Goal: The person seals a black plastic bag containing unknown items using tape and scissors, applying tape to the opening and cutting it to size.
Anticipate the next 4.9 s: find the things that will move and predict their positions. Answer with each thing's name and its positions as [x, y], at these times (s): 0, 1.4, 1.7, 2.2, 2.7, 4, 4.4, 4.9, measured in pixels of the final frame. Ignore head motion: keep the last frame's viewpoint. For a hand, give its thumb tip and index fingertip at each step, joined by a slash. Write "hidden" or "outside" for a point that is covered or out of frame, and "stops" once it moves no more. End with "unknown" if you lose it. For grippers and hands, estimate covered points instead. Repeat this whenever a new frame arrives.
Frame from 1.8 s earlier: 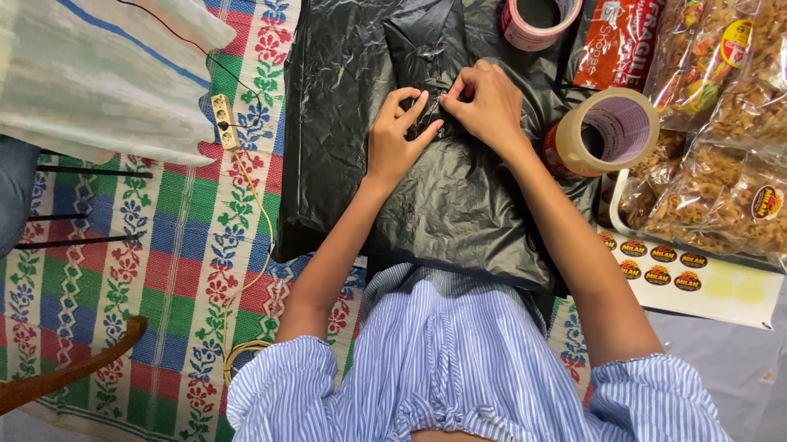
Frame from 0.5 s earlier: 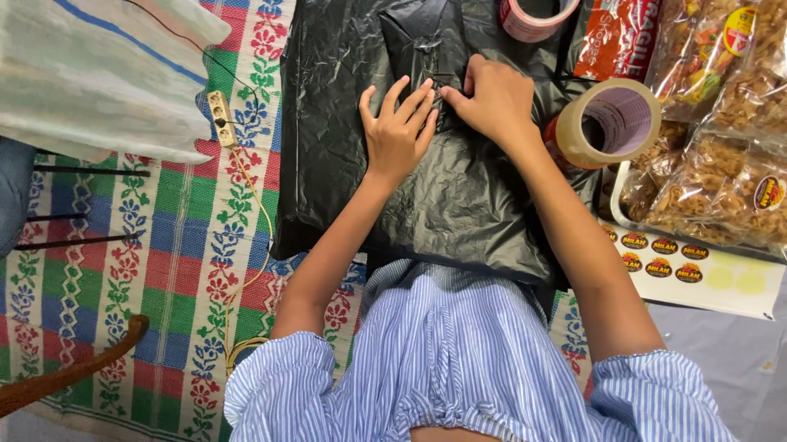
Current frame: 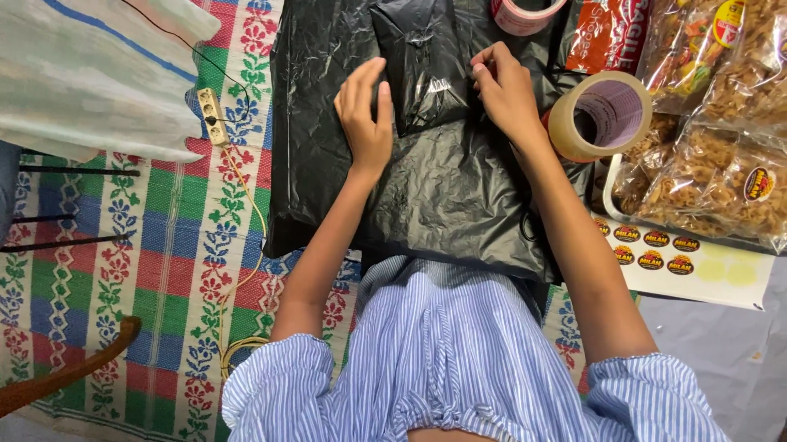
small black plastic-wrapped package: [422, 61] [422, 68] [421, 64] [417, 64] [410, 75] [426, 133] [418, 135] [417, 131]
left hand: [384, 86]/[385, 62] [410, 139]/[403, 137] [413, 132]/[411, 135] [426, 131]/[412, 135] [423, 139]/[419, 148] [372, 151]/[375, 135] [441, 160]/[411, 113] [434, 167]/[420, 127]
right hand: [480, 65]/[475, 69] [474, 115]/[473, 110] [468, 110]/[474, 108] [470, 105]/[473, 99] [472, 105]/[475, 108] [465, 149]/[483, 97] [422, 171]/[454, 116] [436, 165]/[455, 118]

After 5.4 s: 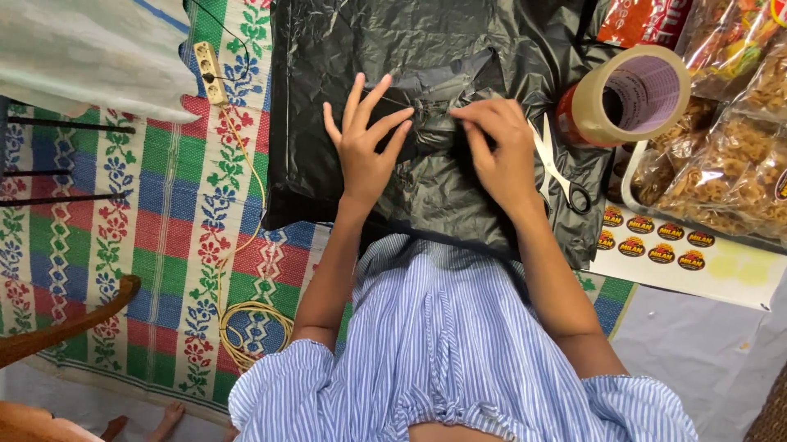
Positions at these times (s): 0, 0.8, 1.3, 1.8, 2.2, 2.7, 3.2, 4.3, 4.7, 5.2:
small black plastic-wrapped package: [433, 107] [430, 106] [442, 109] [442, 109] [450, 116] stops
black-handled scissors: [551, 169] [551, 169] [553, 170] [555, 171] [558, 187] [546, 183] [516, 155] [517, 154] [518, 155] [553, 160]
left hand: [410, 121]/[417, 114] [436, 129]/[417, 75] [424, 125]/[429, 105] [502, 107]/[509, 74] [493, 120]/[506, 132] [496, 126]/[497, 128] [498, 122]/[499, 119] [504, 106]/[516, 110] [505, 103]/[518, 107] [510, 56]/[507, 40]
right hand: [468, 121]/[451, 113] [458, 119]/[431, 100] [526, 125]/[527, 89] [550, 208]/[574, 177] [554, 229]/[576, 207] [543, 223]/[573, 196] [518, 192]/[537, 158] [521, 185]/[531, 161] [521, 185]/[529, 162] [550, 194]/[569, 166]

